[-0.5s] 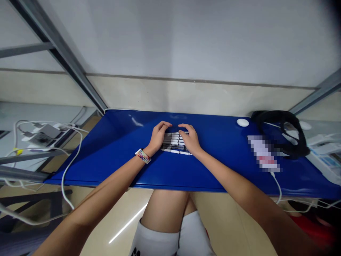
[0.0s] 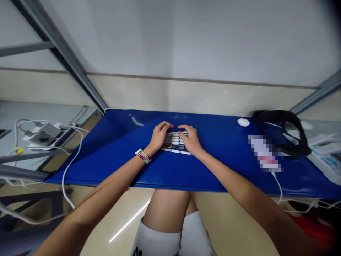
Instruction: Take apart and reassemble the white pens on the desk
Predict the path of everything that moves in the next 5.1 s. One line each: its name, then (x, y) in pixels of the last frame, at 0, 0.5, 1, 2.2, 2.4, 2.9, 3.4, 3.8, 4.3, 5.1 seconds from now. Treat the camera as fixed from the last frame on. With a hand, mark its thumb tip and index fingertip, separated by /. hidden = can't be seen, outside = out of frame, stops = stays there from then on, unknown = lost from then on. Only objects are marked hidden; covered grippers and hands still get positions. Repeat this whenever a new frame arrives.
white pen with gray grip: (176, 151) (176, 151) (176, 151) (176, 151) (176, 151) (176, 151) (175, 151) (175, 152) (175, 137) (176, 124)
left hand: (169, 124)/(173, 129) (169, 124)/(173, 129) (170, 124)/(173, 129) (169, 124)/(172, 129) (168, 123)/(172, 128) (162, 121)/(166, 125) (157, 119)/(161, 122) (158, 119)/(161, 123) (164, 118)/(169, 123) (167, 120)/(167, 130)
right hand: (179, 132)/(177, 129) (176, 133)/(176, 128) (176, 132)/(175, 129) (175, 134)/(175, 132) (177, 134)/(175, 132) (179, 136)/(179, 140) (172, 151)/(173, 152) (173, 155)/(173, 152) (177, 139)/(174, 139) (183, 125)/(184, 124)

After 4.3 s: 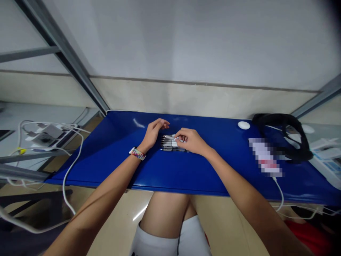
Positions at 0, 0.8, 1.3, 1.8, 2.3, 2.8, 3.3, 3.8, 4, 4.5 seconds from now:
white pen with gray grip: (175, 139) (176, 127) (177, 126) (177, 125) (180, 121) (182, 121) (182, 121) (178, 125) stops
left hand: (165, 120)/(169, 125) (167, 122)/(167, 132) (170, 125)/(171, 124) (165, 119)/(163, 134) (164, 123)/(165, 121) (163, 122)/(164, 122) (163, 121)/(163, 123) (167, 121)/(167, 130) (169, 124)/(167, 128) (170, 126)/(169, 120)
right hand: (177, 141)/(174, 141) (183, 127)/(184, 126) (186, 125)/(186, 124) (186, 125)/(186, 123) (194, 121)/(193, 121) (197, 121)/(195, 120) (198, 121)/(196, 119) (188, 125)/(186, 123) stops

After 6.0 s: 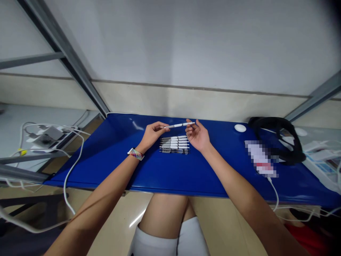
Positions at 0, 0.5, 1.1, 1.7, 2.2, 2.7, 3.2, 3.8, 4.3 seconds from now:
white pen with gray grip: (179, 125) (180, 126) (179, 126) (179, 126) (179, 127) (180, 127) (177, 127) (176, 132) (176, 136)
left hand: (170, 129)/(169, 127) (170, 130)/(170, 128) (171, 130)/(169, 128) (171, 130)/(170, 128) (171, 130)/(170, 128) (171, 130)/(169, 128) (169, 130)/(168, 128) (167, 133)/(169, 134) (166, 136)/(167, 138)
right hand: (194, 119)/(188, 121) (194, 120)/(190, 121) (192, 123)/(190, 120) (193, 125)/(192, 121) (193, 123)/(192, 122) (192, 123)/(191, 122) (186, 126)/(185, 124) (184, 133)/(182, 132) (186, 134)/(181, 135)

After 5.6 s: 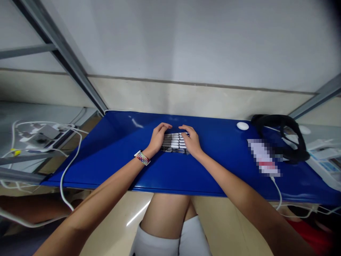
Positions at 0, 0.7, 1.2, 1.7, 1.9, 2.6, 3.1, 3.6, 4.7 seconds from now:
dark translucent pen: (175, 151) (175, 151) (175, 151) (175, 151) (175, 151) (175, 151) (174, 153) (174, 148) (177, 126)
left hand: (167, 125)/(172, 129) (167, 125)/(172, 130) (167, 126)/(172, 130) (167, 126)/(171, 130) (167, 126)/(171, 130) (163, 124)/(167, 127) (162, 124)/(166, 127) (161, 121)/(165, 125) (169, 125)/(169, 125)
right hand: (183, 134)/(178, 128) (183, 134)/(178, 129) (183, 134)/(177, 129) (183, 134)/(177, 130) (182, 134)/(177, 130) (174, 149)/(174, 152) (174, 155)/(174, 153) (176, 149)/(177, 148) (186, 126)/(186, 125)

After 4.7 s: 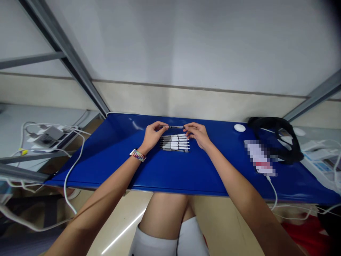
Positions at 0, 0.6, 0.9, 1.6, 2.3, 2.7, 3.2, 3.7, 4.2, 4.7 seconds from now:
left hand: (168, 126)/(168, 127) (169, 127)/(166, 131) (168, 126)/(164, 132) (168, 126)/(167, 128) (165, 123)/(164, 132) (163, 124)/(162, 122) (163, 125)/(162, 123) (168, 128)/(166, 126) (168, 127)/(168, 126) (168, 127)/(169, 124)
right hand: (185, 127)/(185, 127) (185, 127)/(185, 127) (184, 128)/(184, 127) (185, 127)/(185, 126) (187, 125)/(187, 124) (193, 123)/(193, 122) (194, 123)/(194, 122) (188, 126)/(188, 125) stops

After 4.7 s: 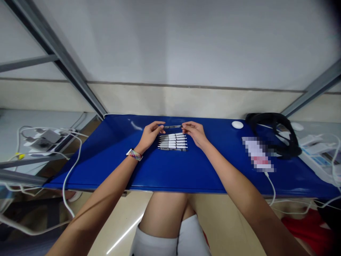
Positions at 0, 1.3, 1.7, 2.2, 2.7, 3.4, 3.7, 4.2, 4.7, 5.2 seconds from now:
dark translucent pen: (174, 127) (174, 126) (174, 124) (175, 124) (175, 125) (175, 125) (173, 126) (173, 132) (173, 134) (173, 137)
left hand: (165, 127)/(166, 123) (167, 128)/(165, 126) (166, 128)/(164, 125) (166, 128)/(164, 126) (167, 130)/(165, 128) (167, 129)/(164, 128) (165, 128)/(163, 126) (163, 134)/(165, 133) (164, 133)/(166, 136) (164, 133)/(165, 138)
right hand: (182, 126)/(183, 125) (187, 123)/(184, 120) (189, 122)/(185, 119) (188, 123)/(186, 119) (188, 123)/(188, 120) (189, 122)/(183, 119) (183, 125)/(182, 123) (182, 131)/(179, 132) (183, 132)/(179, 136) (181, 135)/(179, 138)

